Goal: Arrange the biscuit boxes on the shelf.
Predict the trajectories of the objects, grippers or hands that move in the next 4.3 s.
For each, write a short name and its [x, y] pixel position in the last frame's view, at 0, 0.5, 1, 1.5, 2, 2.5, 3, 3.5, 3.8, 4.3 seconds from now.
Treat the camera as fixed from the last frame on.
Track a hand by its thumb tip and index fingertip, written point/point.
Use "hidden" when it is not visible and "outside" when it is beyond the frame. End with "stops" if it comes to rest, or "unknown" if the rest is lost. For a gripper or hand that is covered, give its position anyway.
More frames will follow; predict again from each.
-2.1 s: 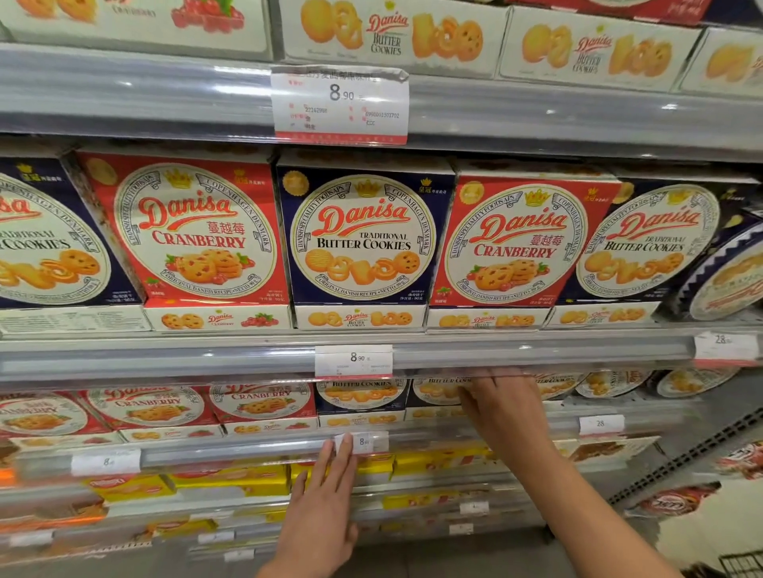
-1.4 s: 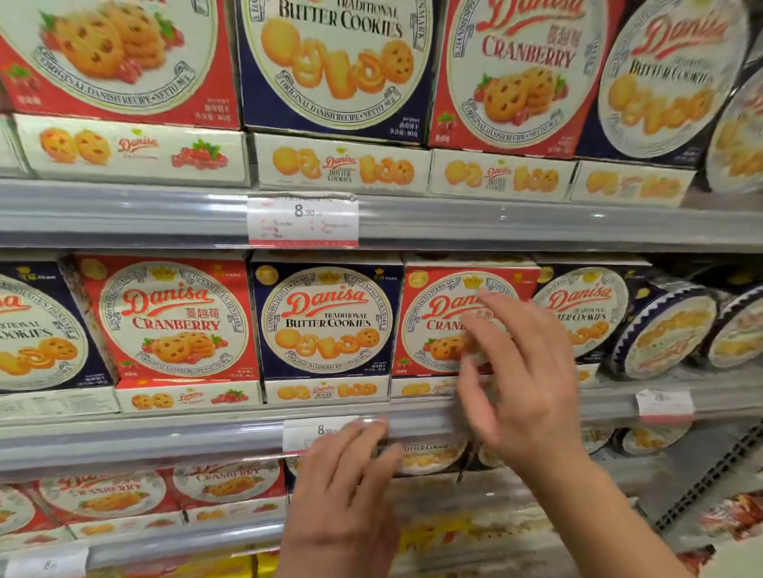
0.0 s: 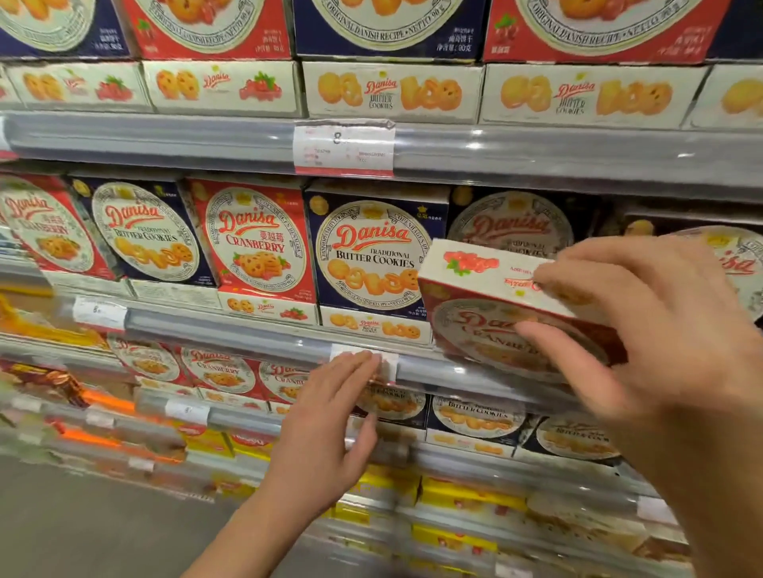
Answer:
red Danisa cranberry cookie box: [515, 312] [257, 388] [108, 374] [18, 368] outside [13, 305] [141, 325] [125, 343] [134, 341] [79, 248]
navy Danisa butter cookie box: [143, 232] [143, 232] [143, 232] [125, 235] [124, 272] [136, 418] [151, 436] [153, 436] [139, 423] [202, 377]
left hand: [377, 417]/[380, 356] [204, 421]/[216, 372] [45, 395]/[48, 367] outside outside outside [62, 368]/[104, 353] [71, 341]/[77, 279] [101, 338]/[123, 285] [42, 224]/[63, 172]
right hand: [531, 306]/[554, 259] [231, 386]/[246, 344] [131, 246]/[135, 195] [121, 231]/[113, 194] [98, 281]/[112, 216] [110, 400]/[145, 324] [147, 393]/[181, 359] [118, 407]/[189, 364] [97, 415]/[166, 366] [178, 367]/[232, 321]

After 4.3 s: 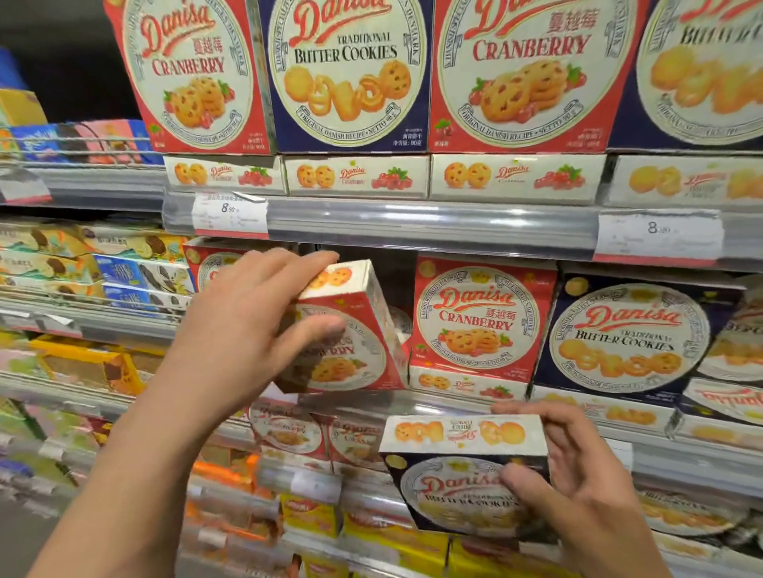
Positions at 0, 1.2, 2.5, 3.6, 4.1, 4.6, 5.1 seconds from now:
red Danisa cranberry cookie box: [337, 331] [363, 313] [355, 306] stops
navy Danisa butter cookie box: [467, 477] [527, 519] [520, 546] [537, 529] [629, 552] outside outside
left hand: [339, 314]/[329, 256] [381, 289]/[367, 256] [241, 328]/[221, 305] [260, 346]/[237, 322] [566, 570]/[532, 498] outside/[712, 532] [642, 541]/[614, 464]
right hand: [493, 475]/[509, 414] [581, 569]/[575, 464] outside/[569, 483] [586, 528]/[604, 463] [707, 542]/[716, 482] outside outside

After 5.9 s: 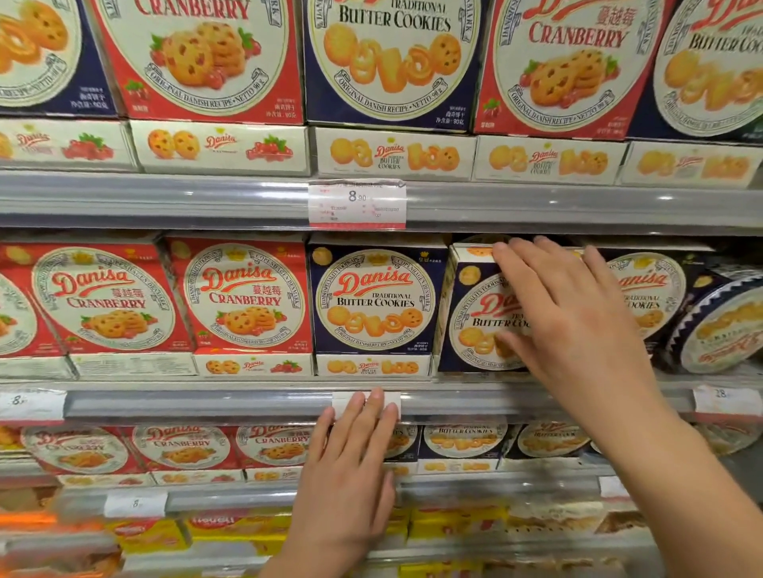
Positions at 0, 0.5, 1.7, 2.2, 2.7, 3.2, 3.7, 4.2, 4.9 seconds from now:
navy Danisa butter cookie box: [501, 310] [495, 302] [456, 292] stops
red Danisa cranberry cookie box: [566, 62] [566, 62] [566, 62] [589, 45] [567, 127] [298, 208] [257, 212] [257, 215] [235, 216]
navy Danisa butter cookie box: [48, 54] [48, 54] [48, 54] [48, 54] [48, 54] [48, 54] [48, 54] [42, 30] outside
left hand: [388, 478]/[387, 409] [376, 483]/[385, 409] [368, 296]/[366, 222] [369, 298]/[367, 221] [371, 290]/[375, 225] outside outside outside outside
right hand: [505, 336]/[508, 249] [496, 320]/[502, 242] [560, 9]/outside [573, 5]/outside [585, 25]/outside [277, 157]/[314, 99] [222, 151]/[262, 85] [220, 153]/[257, 90] [160, 177]/[213, 93]

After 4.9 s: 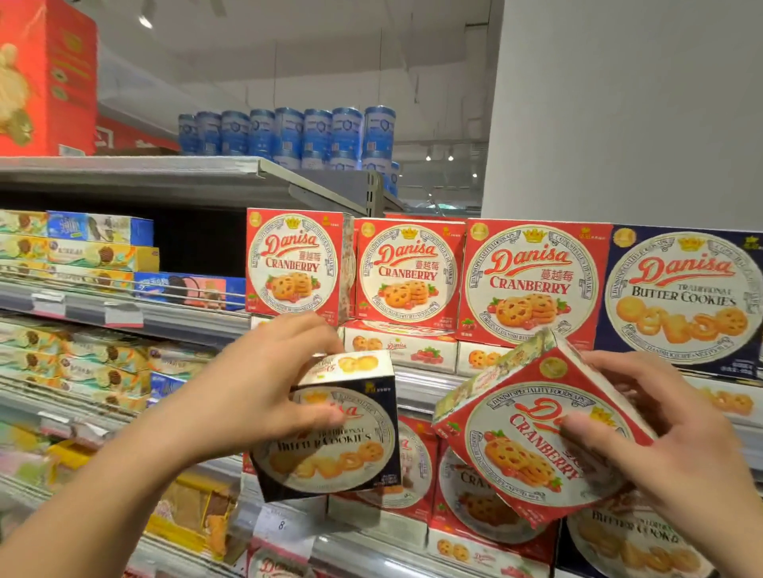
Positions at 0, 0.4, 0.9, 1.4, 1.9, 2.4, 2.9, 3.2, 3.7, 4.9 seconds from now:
red Danisa cranberry cookie box: [542, 429] [468, 321] [406, 276] stops
navy Danisa butter cookie box: [328, 427] [322, 452] [311, 459] [321, 454] [324, 455] [326, 457] [333, 456] [335, 457] [332, 459] [443, 420]
left hand: [351, 422]/[349, 358] [334, 455]/[337, 399] [323, 459]/[331, 403] [320, 463]/[328, 410] [324, 462]/[328, 408] [324, 461]/[328, 408] [328, 460]/[331, 412] [328, 462]/[330, 412] [329, 459]/[328, 412] [278, 299]/[250, 277]
right hand: [577, 431]/[579, 360] [456, 299]/[470, 243] [371, 242]/[379, 202] [379, 279]/[388, 209] [381, 273]/[381, 204] [407, 242]/[414, 186] [488, 241]/[494, 217] [484, 239]/[487, 219] [481, 251]/[487, 238] [486, 416]/[486, 396]

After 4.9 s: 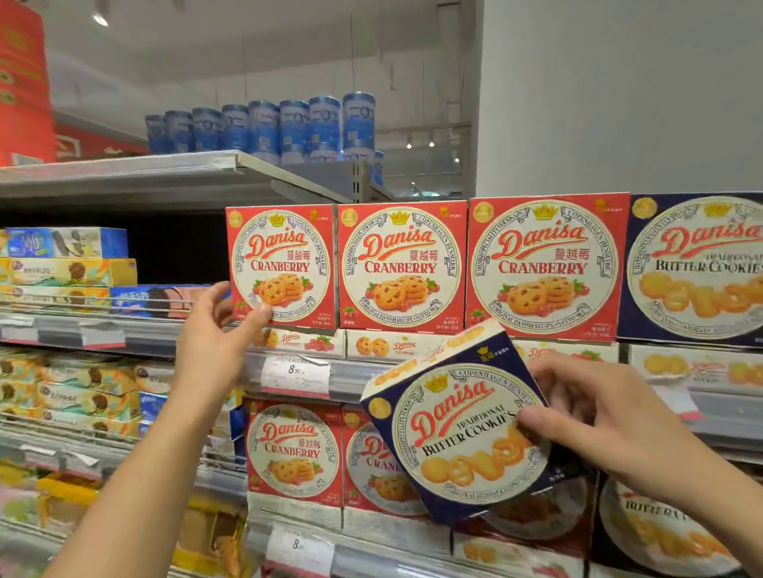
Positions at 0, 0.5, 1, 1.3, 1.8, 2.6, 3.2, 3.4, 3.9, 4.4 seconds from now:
navy Danisa butter cookie box: [465, 423] [466, 428] [489, 417] [559, 426] outside outside outside outside outside outside
left hand: [271, 305]/[238, 283] [281, 306]/[254, 292] [319, 325]/[303, 296] [516, 449]/[494, 404] outside/[747, 457] [718, 507]/[696, 422] [699, 504]/[690, 419] [701, 506]/[690, 418] [695, 509]/[686, 417] [702, 511]/[690, 419]
right hand: [516, 417]/[512, 394] [525, 421]/[511, 389] [562, 407]/[537, 381] [641, 435]/[611, 404] outside outside outside outside outside outside

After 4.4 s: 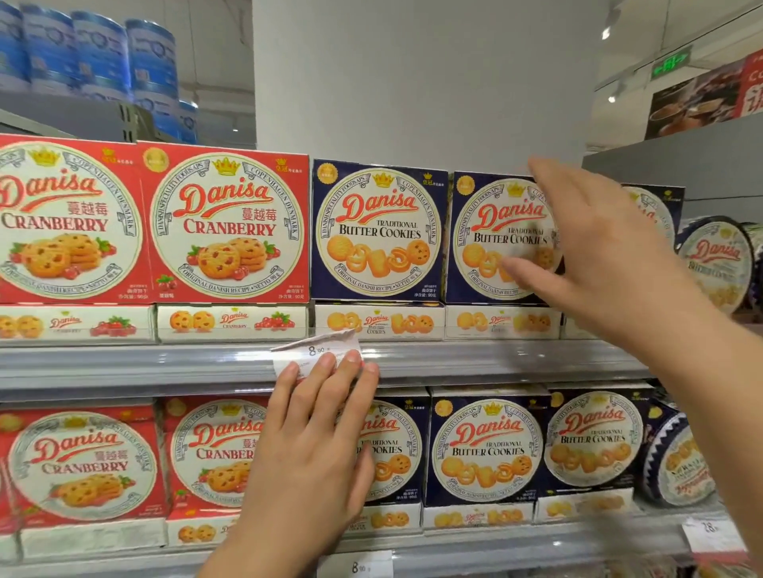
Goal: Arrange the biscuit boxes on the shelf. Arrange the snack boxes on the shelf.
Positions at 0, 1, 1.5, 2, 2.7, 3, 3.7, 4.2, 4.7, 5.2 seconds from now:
left hand: [365, 445]/[364, 367] outside outside outside outside outside outside outside outside outside
right hand: [503, 263]/[535, 162] outside outside outside outside outside outside outside outside outside

